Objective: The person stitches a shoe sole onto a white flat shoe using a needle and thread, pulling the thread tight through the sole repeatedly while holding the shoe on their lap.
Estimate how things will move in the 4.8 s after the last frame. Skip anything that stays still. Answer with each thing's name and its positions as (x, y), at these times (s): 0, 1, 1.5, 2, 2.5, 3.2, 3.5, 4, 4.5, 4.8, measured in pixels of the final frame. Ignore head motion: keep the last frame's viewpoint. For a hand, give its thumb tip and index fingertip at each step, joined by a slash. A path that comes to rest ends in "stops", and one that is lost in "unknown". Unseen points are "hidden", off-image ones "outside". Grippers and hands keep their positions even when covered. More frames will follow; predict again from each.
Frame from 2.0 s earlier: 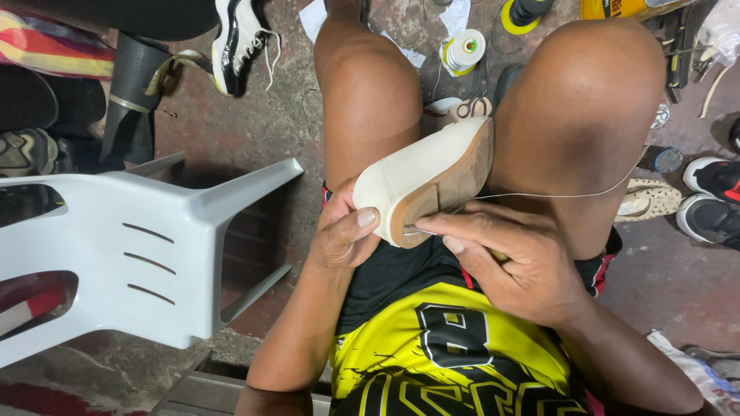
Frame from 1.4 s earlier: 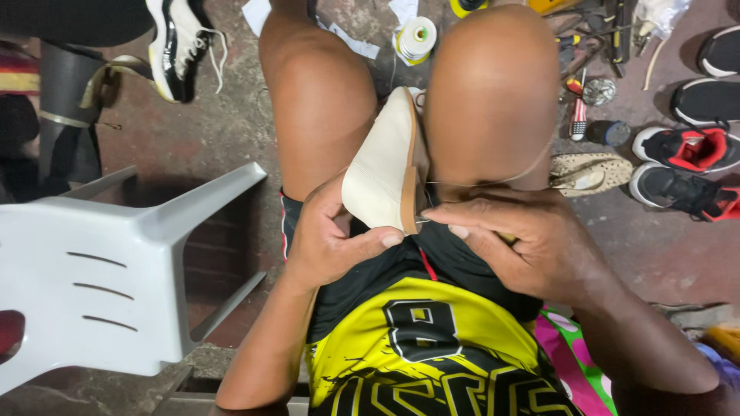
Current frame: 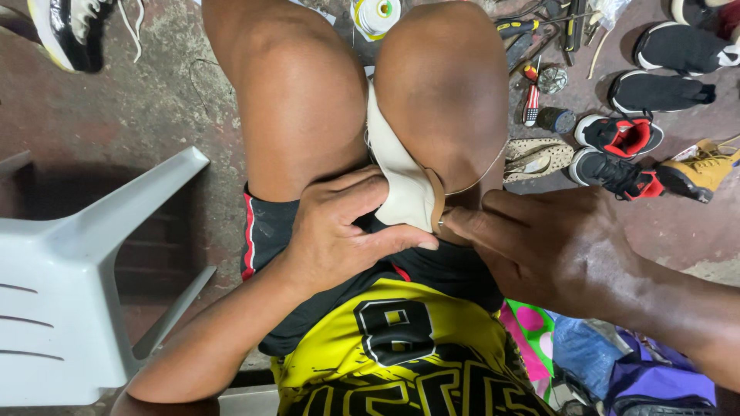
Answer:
white flat shoe: (400, 173) (431, 154) (434, 163) (440, 158) (441, 162) (449, 189) (433, 183) (429, 182) (434, 187) (432, 188)
stitching awl: (445, 221) (541, 195) (526, 199) hidden hidden (481, 211) (470, 208) (466, 210) (466, 201) (466, 197)
white thread: (480, 179) (312, 205) (377, 218) (418, 195) (441, 195) (484, 170) (472, 167) (470, 161) (464, 158) (455, 156)
left hand: (430, 244)/(409, 205) (187, 208)/(157, 199) (319, 248)/(322, 253) (278, 217)/(254, 177) (429, 227)/(425, 206) (401, 197)/(410, 194) (396, 213)/(407, 211) (404, 218)/(412, 208) (399, 221)/(405, 210) (404, 221)/(409, 206)
right hand: (478, 236)/(457, 220) (509, 203)/(512, 197) (516, 200)/(516, 194) (528, 202)/(527, 200) (520, 200)/(521, 195) (497, 215)/(487, 201) (499, 224)/(481, 208) (496, 226)/(477, 207) (459, 229)/(481, 219) (450, 214)/(493, 201)

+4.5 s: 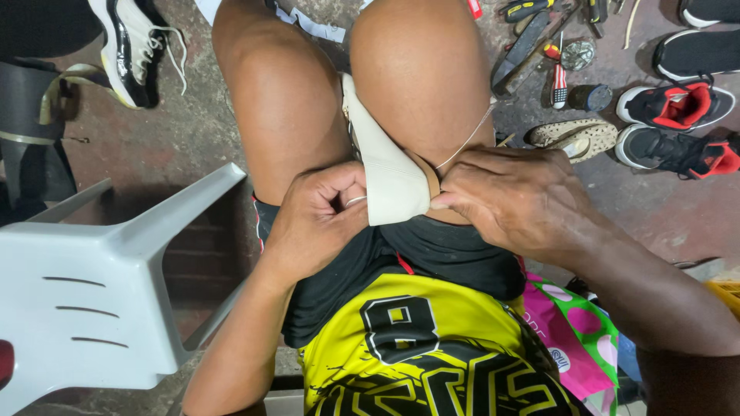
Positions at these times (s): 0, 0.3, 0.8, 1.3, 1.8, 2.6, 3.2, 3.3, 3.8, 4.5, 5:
white flat shoe: (388, 162) (383, 162) (350, 151) (350, 151) (350, 151) (350, 151) (350, 151) (350, 151) (381, 167) (375, 166) (372, 157)
stitching awl: (449, 181) (455, 178) (530, 165) (457, 203) (402, 237) (444, 197) (426, 231) (440, 228) (457, 210) (460, 198) (451, 206)
white thread: (465, 142) (459, 141) (476, 178) (445, 203) (377, 218) (406, 204) (397, 222) (425, 238) (468, 136) (342, 199) (309, 224)
left hand: (381, 203)/(387, 193) (384, 204)/(389, 189) (354, 201)/(350, 166) (437, 216)/(429, 202) (329, 199)/(329, 180) (422, 262)/(377, 160) (429, 252)/(386, 147) (393, 239)/(372, 170) (373, 212)/(375, 177) (312, 205)/(318, 200) (256, 225)/(222, 250)
right hand: (436, 208)/(459, 196) (439, 196)/(485, 180) (513, 172)/(553, 179) (457, 205)/(496, 200) (382, 234)/(386, 204) (458, 169)/(460, 160) (432, 242)/(416, 185) (430, 246)/(412, 179) (401, 236)/(403, 162) (404, 231)/(403, 166) (402, 230)/(398, 173)

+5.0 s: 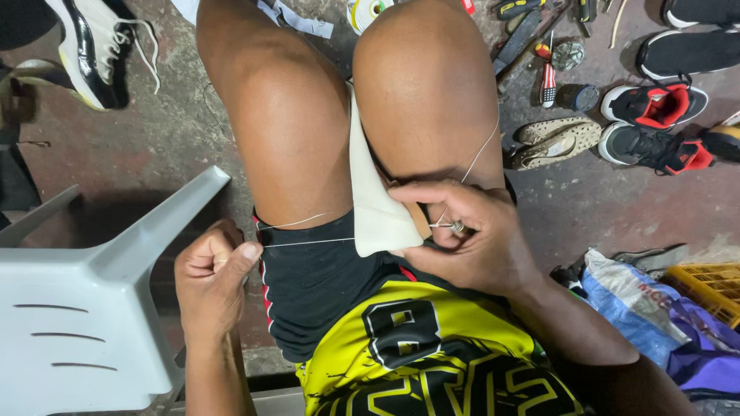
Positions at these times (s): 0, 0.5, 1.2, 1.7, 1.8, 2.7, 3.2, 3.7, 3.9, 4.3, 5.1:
white flat shoe: (379, 187) (391, 195) (400, 208) (405, 200) (401, 204) (399, 209) (391, 199) (370, 186) (371, 190) (372, 186) (385, 195)
stitching awl: (458, 226) (470, 221) (484, 238) (457, 210) (462, 215) (506, 200) (496, 230) (439, 276) (443, 292) (447, 287) (437, 241)
white thread: (308, 243) (313, 223) (290, 200) (296, 186) (296, 194) (298, 195) (287, 201) (490, 204) stops
left hand: (253, 249)/(218, 278) (209, 230)/(191, 221) (387, 237)/(343, 244) (382, 231)/(361, 237) (380, 241)/(387, 216) (399, 247)/(389, 249) (412, 237)/(407, 220) (341, 267)/(356, 218) (344, 273)/(361, 221) (354, 274)/(367, 228) (421, 284)/(410, 234)
right hand: (408, 252)/(402, 195) (418, 252)/(415, 188) (447, 288)/(450, 158) (408, 264)/(431, 176) (411, 263)/(434, 187) (473, 209)/(481, 229) (528, 200)/(493, 213) (460, 276)/(445, 258) (428, 288)/(408, 273) (434, 286)/(411, 267) (465, 246)/(437, 236)

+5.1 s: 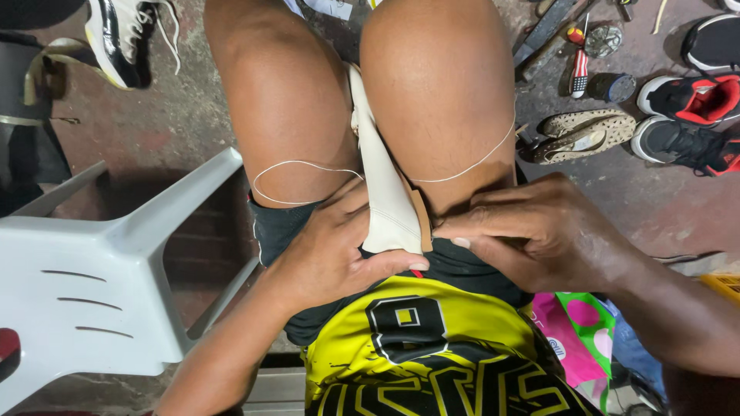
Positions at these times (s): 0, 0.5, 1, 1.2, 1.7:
white flat shoe: (388, 179) (392, 167) (402, 175) (405, 175) (411, 164)
stitching awl: (444, 231) (435, 227) (510, 224) (520, 224) (529, 209)
white thread: (295, 163) (295, 163) (351, 247) (307, 239) (369, 253)
left hand: (423, 274)/(415, 222) (426, 257)/(412, 217) (332, 244)/(331, 243) (209, 230)/(207, 249) (355, 252)/(349, 244)
right hand: (472, 238)/(443, 226) (453, 229)/(446, 223) (465, 228)/(464, 224) (475, 228)/(475, 225) (493, 216)/(488, 211)

